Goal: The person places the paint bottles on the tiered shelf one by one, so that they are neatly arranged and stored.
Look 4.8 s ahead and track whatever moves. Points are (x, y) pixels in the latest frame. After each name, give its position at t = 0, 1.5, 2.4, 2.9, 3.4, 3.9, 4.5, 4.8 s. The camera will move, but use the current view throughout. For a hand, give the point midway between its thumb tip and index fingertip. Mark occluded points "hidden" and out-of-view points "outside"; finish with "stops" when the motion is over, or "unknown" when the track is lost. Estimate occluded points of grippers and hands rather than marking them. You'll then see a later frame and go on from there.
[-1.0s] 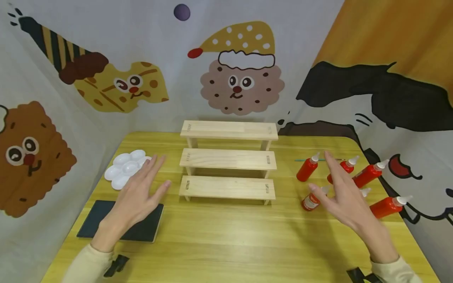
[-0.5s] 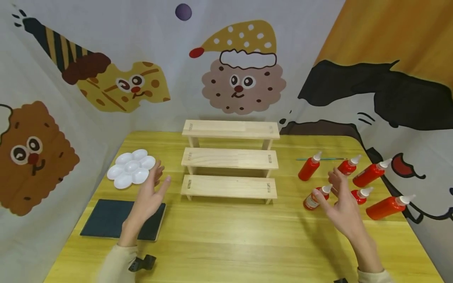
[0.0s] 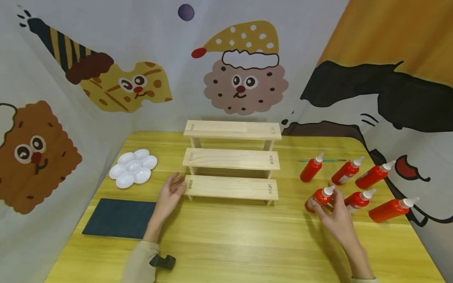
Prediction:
red paint bottle: (319, 200) (314, 180) (269, 127) (226, 111) (204, 112) (199, 111) stops
right hand: (322, 194) (310, 183) (265, 132) (223, 116) (202, 115) (201, 116) (228, 108) (251, 108)

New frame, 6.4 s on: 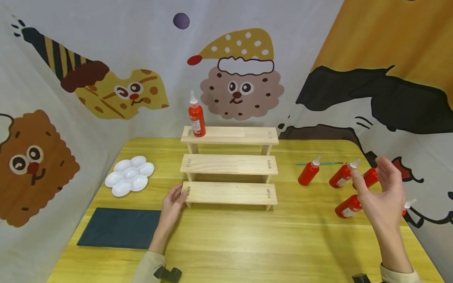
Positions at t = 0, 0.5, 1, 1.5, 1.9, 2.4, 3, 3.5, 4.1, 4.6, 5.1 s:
red paint bottle: (349, 207) (349, 207) (353, 205) (352, 205) (354, 205) (356, 192) (333, 168) (292, 142) (248, 122) (234, 119) (233, 120)
right hand: (372, 165) (372, 191) (351, 204) (351, 210) (352, 208) (350, 195) (325, 173) (287, 147) (245, 127) (233, 124) (238, 123)

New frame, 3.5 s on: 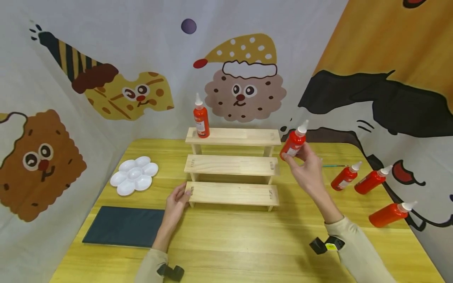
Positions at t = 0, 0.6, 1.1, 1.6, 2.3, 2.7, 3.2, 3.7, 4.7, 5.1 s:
red paint bottle: (294, 143) (251, 123) (237, 120) stops
red paint bottle: (389, 215) (389, 215) (389, 215) (389, 215) (389, 215) (389, 215) (389, 215) (389, 215) (393, 215) (397, 209)
right hand: (289, 149) (249, 128) (236, 126) (241, 124) (298, 124) (342, 130) (399, 149) (424, 178) (388, 216) (393, 209)

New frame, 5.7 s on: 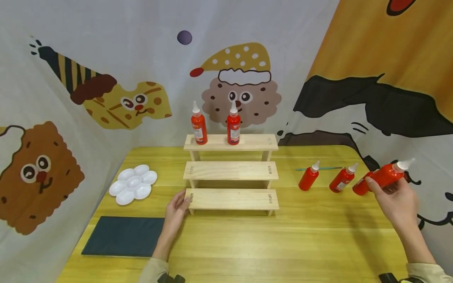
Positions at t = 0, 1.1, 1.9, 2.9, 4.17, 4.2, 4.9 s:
red paint bottle: (385, 176) (296, 127) (262, 126) stops
red paint bottle: (309, 178) (309, 178) (309, 178) (309, 178) (308, 177) (308, 177) (309, 166)
right hand: (378, 179) (292, 130) (258, 129) (308, 137) (309, 181) (309, 182) (309, 170)

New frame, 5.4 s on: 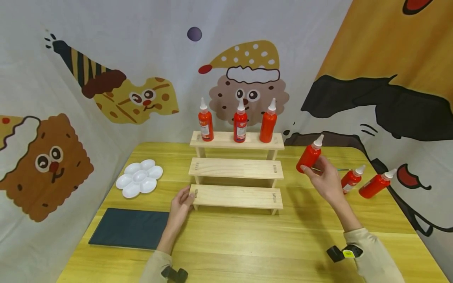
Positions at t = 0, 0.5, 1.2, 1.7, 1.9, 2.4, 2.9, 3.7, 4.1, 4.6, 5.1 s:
red paint bottle: (309, 157) (286, 153) (232, 154) (210, 153) (206, 153) stops
right hand: (308, 162) (284, 159) (231, 158) (210, 157) (206, 158) (214, 158) (242, 159) (319, 152) (355, 155) (362, 171) (348, 185)

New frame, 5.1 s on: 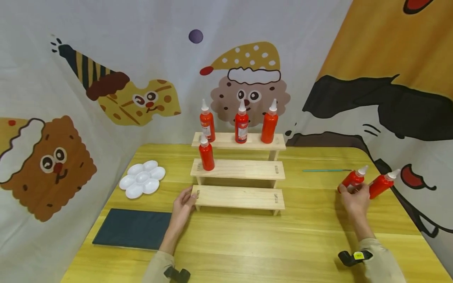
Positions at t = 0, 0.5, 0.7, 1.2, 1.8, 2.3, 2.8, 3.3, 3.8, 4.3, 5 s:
red paint bottle: (352, 180) (349, 179) (347, 175) (334, 160) (301, 153) (264, 153) (241, 156) stops
right hand: (351, 186) (348, 186) (345, 179) (329, 166) (296, 161) (261, 160) (240, 163) (240, 162) (262, 158) (301, 150) (368, 150)

